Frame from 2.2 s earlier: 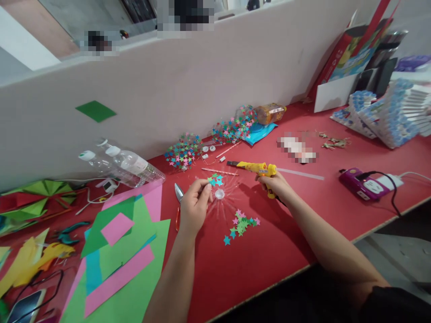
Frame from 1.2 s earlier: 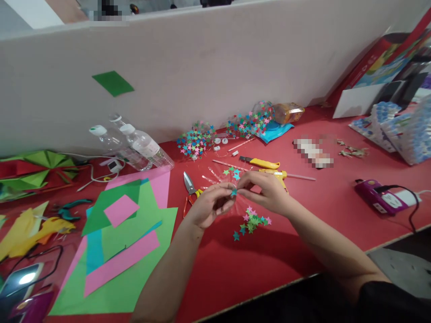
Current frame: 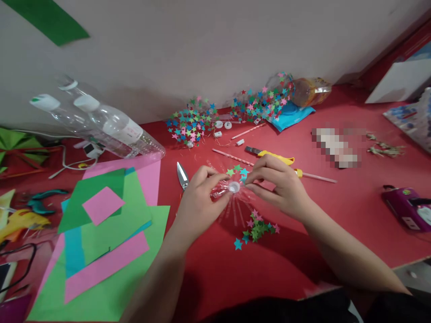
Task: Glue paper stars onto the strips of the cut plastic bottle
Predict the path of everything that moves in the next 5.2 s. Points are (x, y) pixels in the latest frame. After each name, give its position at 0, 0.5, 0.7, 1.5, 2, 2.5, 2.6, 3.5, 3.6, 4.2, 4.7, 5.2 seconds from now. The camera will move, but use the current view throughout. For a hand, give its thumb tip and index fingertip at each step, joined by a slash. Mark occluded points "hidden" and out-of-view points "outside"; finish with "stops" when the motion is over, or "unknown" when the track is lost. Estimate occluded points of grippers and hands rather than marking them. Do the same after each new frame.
blue paper star: (243, 182) (231, 191) (231, 191) (233, 187) (232, 186) stops
left hand: (230, 188)/(232, 178) (225, 187)/(232, 181) (223, 189)/(231, 179) (229, 188)/(235, 184) (229, 187)/(233, 186) (231, 186)/(231, 188) (231, 185)/(230, 187) (228, 180)/(229, 186) (229, 181)/(230, 186) (226, 182)/(230, 186) (229, 181)/(231, 187) (230, 182)/(232, 186)
right hand: (247, 185)/(246, 186) (237, 190)/(235, 193) (238, 192)/(235, 194) (237, 183)/(236, 186) (237, 182)/(237, 186) (240, 178)/(241, 182) (242, 176)/(242, 180) (243, 177)/(243, 180) (242, 177)/(242, 181) (237, 186)/(232, 180) stops

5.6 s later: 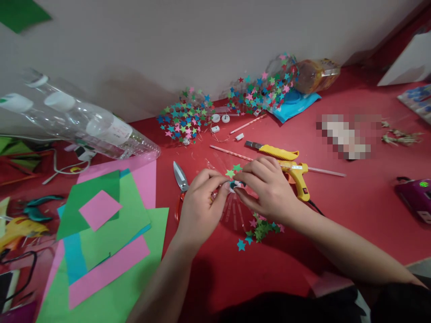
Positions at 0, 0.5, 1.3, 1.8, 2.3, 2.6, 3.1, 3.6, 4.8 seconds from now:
yellow hot glue gun: (295, 170) (295, 170) (295, 170) (295, 170) (295, 170) (295, 170) (295, 170) (295, 172) (326, 203)
pink paper star: hidden hidden hidden hidden hidden (258, 212) (293, 230) (275, 200) (254, 188)
left hand: (227, 183)/(231, 187) (227, 182)/(233, 179) (212, 185)/(212, 194) (276, 277)/(274, 275) (265, 241)/(268, 227) (264, 238)/(268, 228) (293, 242)/(290, 240) (282, 207)/(274, 214) (259, 192)/(254, 189)
right hand: (236, 187)/(234, 182) (238, 186)/(236, 182) (267, 171)/(266, 171) (298, 182)/(303, 185) (273, 219)/(270, 214) (267, 216)/(265, 213) (303, 232)/(302, 232) (295, 181)/(302, 181) (323, 223)/(296, 210)

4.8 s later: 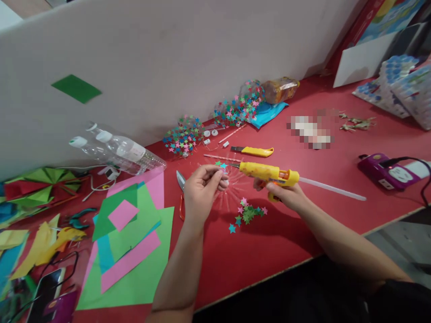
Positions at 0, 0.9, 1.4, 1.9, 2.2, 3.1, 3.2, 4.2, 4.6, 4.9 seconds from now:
yellow hot glue gun: (273, 174) (266, 182) (266, 183) (266, 182) (266, 183) (277, 160) (279, 154) (243, 159) stops
pink paper star: (223, 171) (225, 175) (225, 175) (225, 175) (225, 175) (223, 174) (211, 169) (211, 181) stops
left hand: (223, 171)/(221, 171) (223, 178)/(219, 171) (223, 177)/(218, 171) (222, 177)/(218, 172) (222, 177)/(218, 172) (221, 178)/(218, 171) (210, 173)/(204, 168) (209, 185)/(205, 174) (208, 178)/(207, 172) (208, 183)/(215, 185)
right hand: (265, 184)/(256, 184) (255, 192)/(247, 184) (255, 192)/(248, 187) (255, 192)/(249, 187) (255, 192)/(251, 190) (266, 170)/(265, 174) (268, 169)/(268, 168) (226, 187)/(226, 187) (220, 178)/(220, 181) (229, 172)/(229, 174)

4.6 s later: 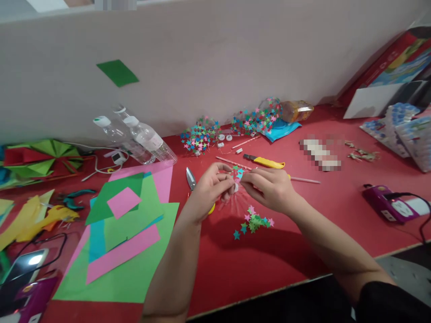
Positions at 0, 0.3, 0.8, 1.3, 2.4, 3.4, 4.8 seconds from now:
left hand: (235, 180)/(232, 174) (229, 185)/(232, 188) (236, 186)/(238, 182) (237, 188)/(238, 183) (238, 191)/(244, 187) (237, 185)/(240, 188) (236, 183)/(235, 189)

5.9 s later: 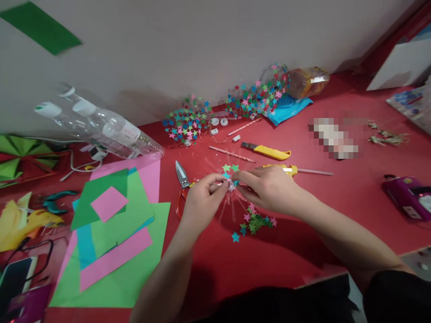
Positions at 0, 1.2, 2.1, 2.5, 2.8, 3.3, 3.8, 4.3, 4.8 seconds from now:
clear plastic bottle top cut into strips: (231, 185) (231, 185) (233, 186) (231, 186) (231, 186) (229, 188) (228, 194) (230, 191) (230, 191)
blue paper star: (226, 177) (226, 177) (226, 177) (226, 177) (226, 177) (222, 180) (215, 182) (216, 192) (216, 192)
pink paper star: (230, 183) (230, 184) (233, 185) (231, 185) (231, 185) (231, 179) (222, 176) stops
left hand: (229, 183)/(229, 186) (224, 184)/(224, 186) (225, 191)/(232, 186) (215, 181)/(218, 179) (214, 172)/(218, 160) (216, 184)/(217, 175) (218, 203)/(216, 188) (199, 195)/(201, 190) (204, 202)/(206, 197)
right hand: (241, 185)/(237, 183) (238, 190)/(238, 183) (244, 186)/(249, 186) (253, 179)/(255, 180) (256, 205)/(254, 207) (263, 188)/(262, 191) (261, 163)/(246, 160) (254, 207)/(247, 203) (265, 183)/(254, 179)

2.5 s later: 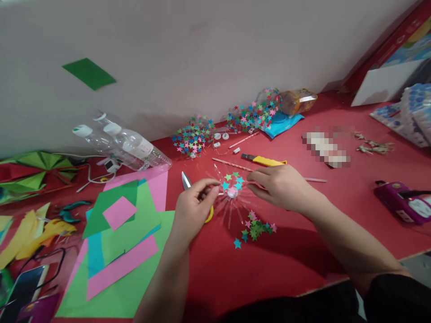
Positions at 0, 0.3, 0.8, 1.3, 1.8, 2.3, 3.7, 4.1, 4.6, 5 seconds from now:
yellow hot glue gun: (283, 179) (283, 179) (283, 179) (283, 179) (283, 179) (283, 179) (283, 179) (283, 179) (280, 181) (280, 169)
clear plastic bottle top cut into strips: (232, 192) (232, 192) (231, 195) stops
blue paper star: (225, 186) (225, 186) (224, 187) (218, 188) (219, 196) (219, 196) (219, 196) (219, 196) hidden hidden
pink paper star: (232, 191) (232, 191) (232, 186) (224, 183) stops
light green paper star: hidden hidden hidden hidden hidden hidden (259, 224) (256, 217) (241, 203) (220, 192)
left hand: (217, 187)/(220, 186) (217, 179)/(220, 170) (218, 191)/(220, 183) (221, 206)/(218, 194) (204, 200)/(206, 196) (208, 205)/(210, 202) (256, 227)/(255, 231) (252, 219)/(253, 225) (237, 203)/(236, 213) (217, 192)/(217, 200)
right hand: (250, 185)/(253, 186) (255, 209)/(253, 211) (261, 195)/(261, 198) (258, 172)/(245, 169) (253, 212)/(247, 208) (262, 189)/(253, 186) (262, 223)/(263, 228) (257, 216)/(261, 224) (279, 184)/(287, 185) (287, 177)/(290, 183)

